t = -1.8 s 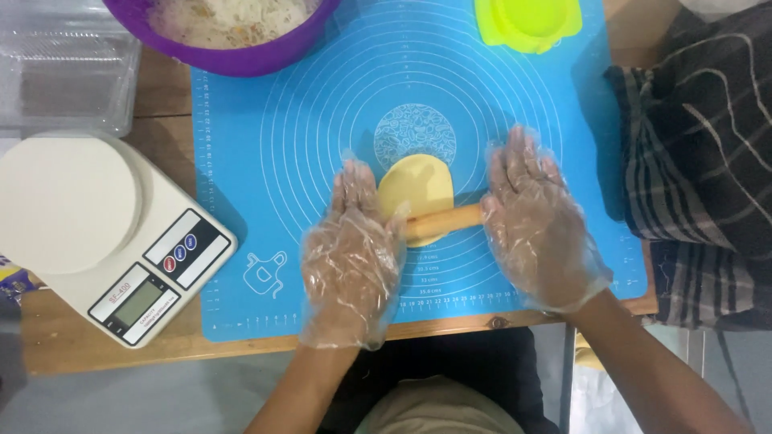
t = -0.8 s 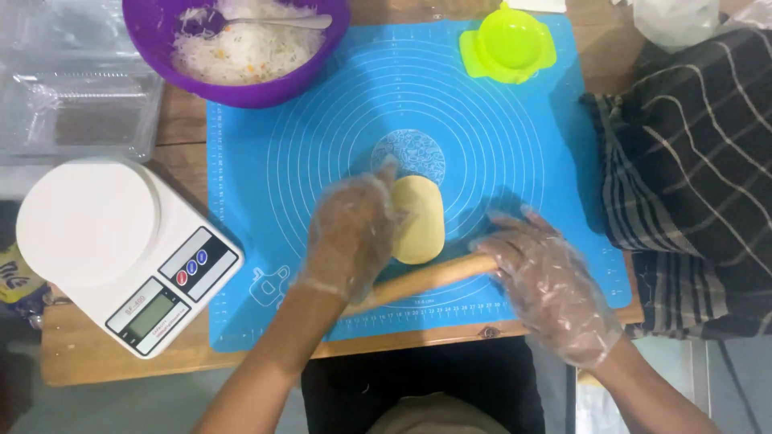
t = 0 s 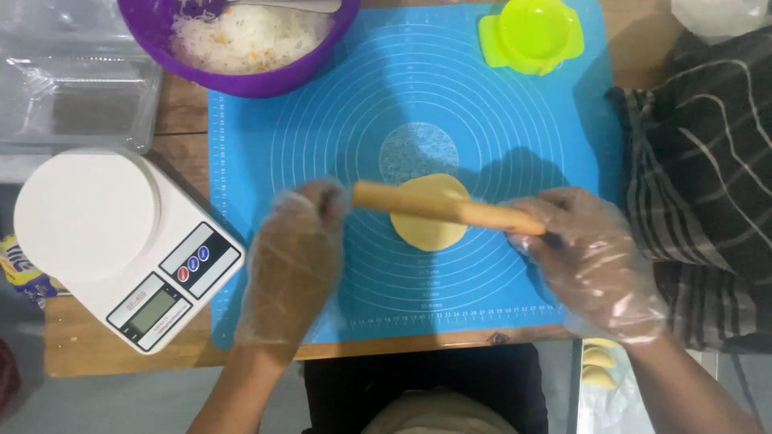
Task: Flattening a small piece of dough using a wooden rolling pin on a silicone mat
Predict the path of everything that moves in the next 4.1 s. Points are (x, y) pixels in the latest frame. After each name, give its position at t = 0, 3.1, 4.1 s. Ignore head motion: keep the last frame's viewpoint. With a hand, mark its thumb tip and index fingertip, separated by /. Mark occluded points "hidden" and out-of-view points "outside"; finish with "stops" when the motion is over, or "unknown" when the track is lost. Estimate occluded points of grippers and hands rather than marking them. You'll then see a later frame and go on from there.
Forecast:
wooden rolling pin: (449, 209) (454, 269) (493, 216)
left hand: (351, 197)/(351, 217) (435, 269)/(386, 206) (394, 188)/(391, 209)
right hand: (520, 235)/(507, 209) (499, 277)/(498, 228) (543, 263)/(549, 218)

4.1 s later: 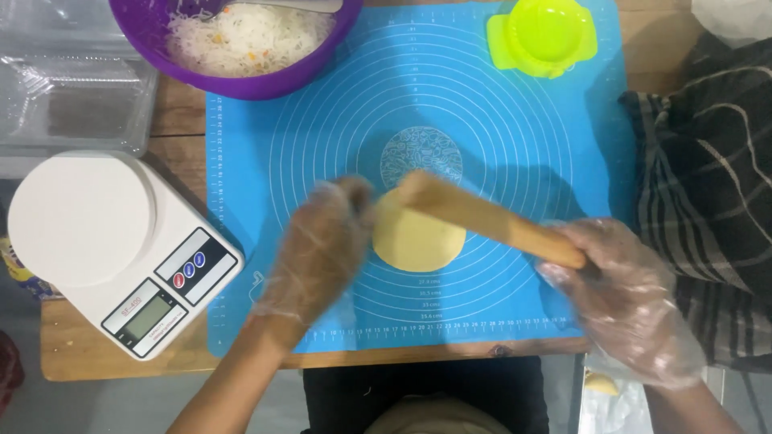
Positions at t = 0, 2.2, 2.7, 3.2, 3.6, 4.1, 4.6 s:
wooden rolling pin: (497, 223) (436, 230) (443, 263) (453, 281) (451, 333) (616, 181) (434, 258)
flat piece of yellow dough: (419, 230) (419, 230) (419, 230) (419, 230) (422, 233) (456, 256) (414, 232)
left hand: (393, 193)/(390, 214) (355, 177)/(360, 137) (409, 270)/(369, 216) (419, 294)/(378, 237) (397, 191)/(420, 180) (450, 226)/(456, 236) (357, 206)/(342, 156)
right hand: (548, 273)/(556, 228) (478, 213)/(486, 149) (481, 275)/(476, 210) (491, 299)/(480, 241) (525, 309)/(518, 284) (586, 266)/(584, 229) (481, 270)/(461, 232)

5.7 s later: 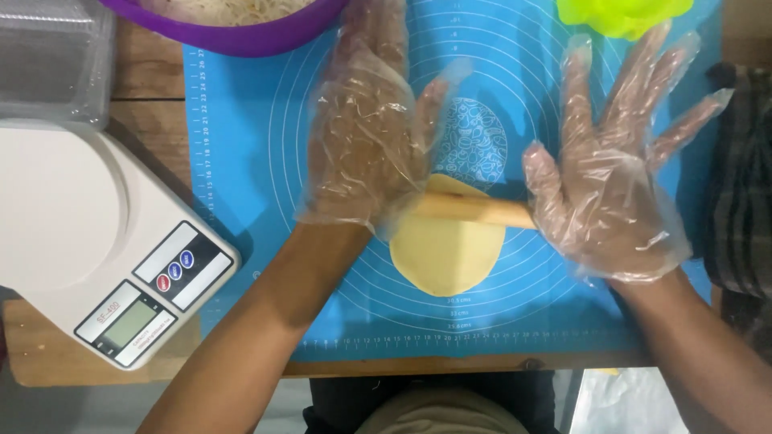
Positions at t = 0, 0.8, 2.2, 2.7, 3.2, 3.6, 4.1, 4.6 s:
wooden rolling pin: (473, 210) (488, 195) (490, 299) (501, 316) (617, 169) (586, 162) (585, 156) (488, 245)
flat piece of yellow dough: (446, 236) (446, 236) (446, 236) (446, 236) (453, 236) (488, 257) (472, 233) (468, 228)
left hand: (465, 79)/(368, 53) (467, 56)/(395, 40) (392, 247)/(367, 224) (401, 256)/(379, 212) (404, 232)/(409, 232) (516, 231)/(484, 265) (448, 200)/(472, 192) (482, 241)/(467, 146)
right hand: (527, 144)/(586, 49) (546, 106)/(587, 22) (513, 299)/(513, 224) (504, 323)/(496, 273) (661, 240)/(670, 216) (629, 222)/(647, 197) (631, 219)/(651, 188) (542, 263)/(529, 227)

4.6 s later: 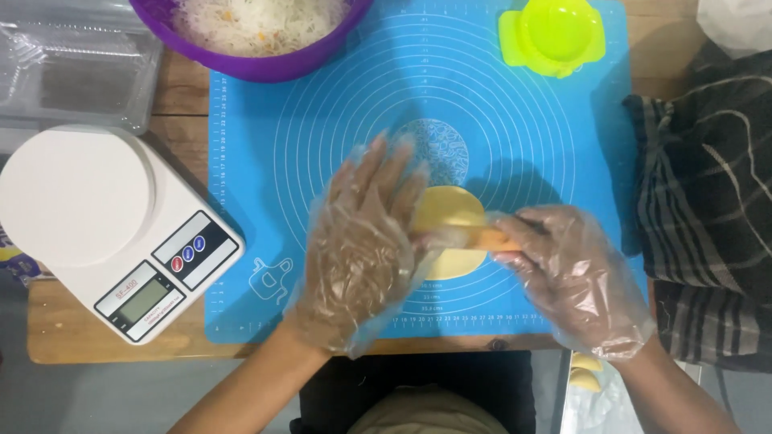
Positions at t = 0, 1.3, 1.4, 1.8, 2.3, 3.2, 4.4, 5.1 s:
wooden rolling pin: (452, 237) (443, 207) (443, 204) (452, 231) (456, 267) (449, 249) (457, 212) (440, 266)
left hand: (445, 231)/(430, 155) (355, 99)/(354, 45) (425, 113)/(376, 49) (434, 184)/(388, 112) (438, 280)/(398, 208) (428, 241)/(389, 174) (450, 162)/(391, 90) (441, 308)/(414, 242)
right hand: (498, 253)/(489, 227) (480, 124)/(492, 70) (477, 115)/(486, 62) (491, 173)/(490, 120) (485, 265)/(478, 204) (482, 231)/(477, 163) (485, 153)/(491, 85) (492, 290)/(504, 219)

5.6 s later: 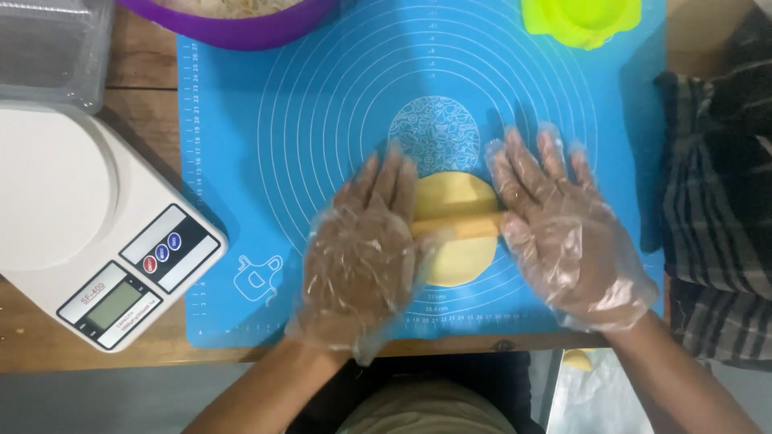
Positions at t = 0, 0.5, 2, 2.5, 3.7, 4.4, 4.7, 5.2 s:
wooden rolling pin: (458, 227) (455, 193) (468, 164) (457, 147) (626, 52) (602, 63) (505, 137) (467, 236)
flat piece of yellow dough: (449, 229) (449, 229) (449, 229) (449, 229) (438, 205) (514, 214) (447, 207) (447, 207)
left hand: (445, 241)/(417, 159) (438, 150)/(401, 71) (374, 35)/(367, 35) (402, 45)/(410, 60) (430, 172)/(420, 179) (527, 209)/(508, 209) (365, 173)/(351, 149) (437, 201)/(409, 128)
right hand: (502, 227)/(490, 155) (487, 153)/(477, 91) (524, 66)/outside (495, 155)/(476, 115) (652, 169)/(652, 116) (654, 190)/(661, 140) (591, 199)/(571, 153) (515, 268)/(529, 202)

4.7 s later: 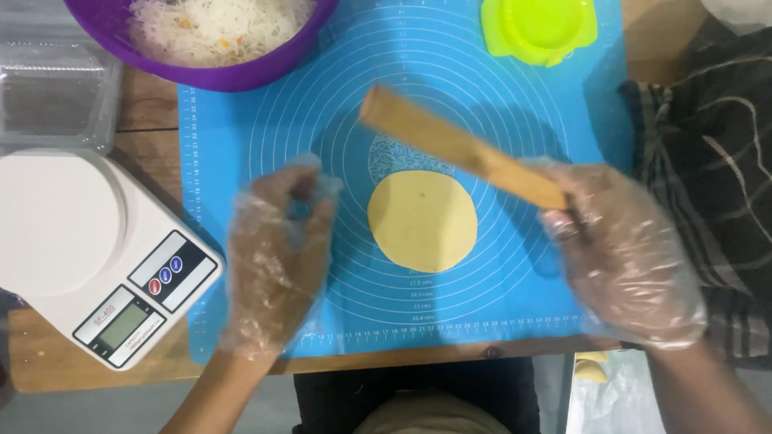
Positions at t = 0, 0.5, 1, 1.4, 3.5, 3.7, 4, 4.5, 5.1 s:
wooden rolling pin: (468, 152) (439, 244) (445, 201) (455, 183) (451, 270) (455, 282) (459, 290) (453, 304) (568, 165)
flat piece of yellow dough: (422, 221) (422, 221) (422, 221) (422, 221) (422, 221) (422, 221) (422, 221) (422, 221) (445, 220)
left hand: (336, 190)/(325, 169) (413, 213)/(380, 148) (418, 131)/(395, 67) (419, 89)/(390, 32) (397, 273)/(363, 213) (400, 296)/(364, 236) (401, 316)/(366, 254) (377, 215)/(367, 234) (441, 196)/(437, 213)
right hand: (550, 205)/(528, 163) (486, 273)/(494, 210) (482, 158)/(506, 85) (498, 113)/(522, 46) (482, 284)/(499, 212) (480, 306)/(492, 240) (490, 324)/(498, 258) (548, 318)/(511, 281) (611, 245)/(621, 192)

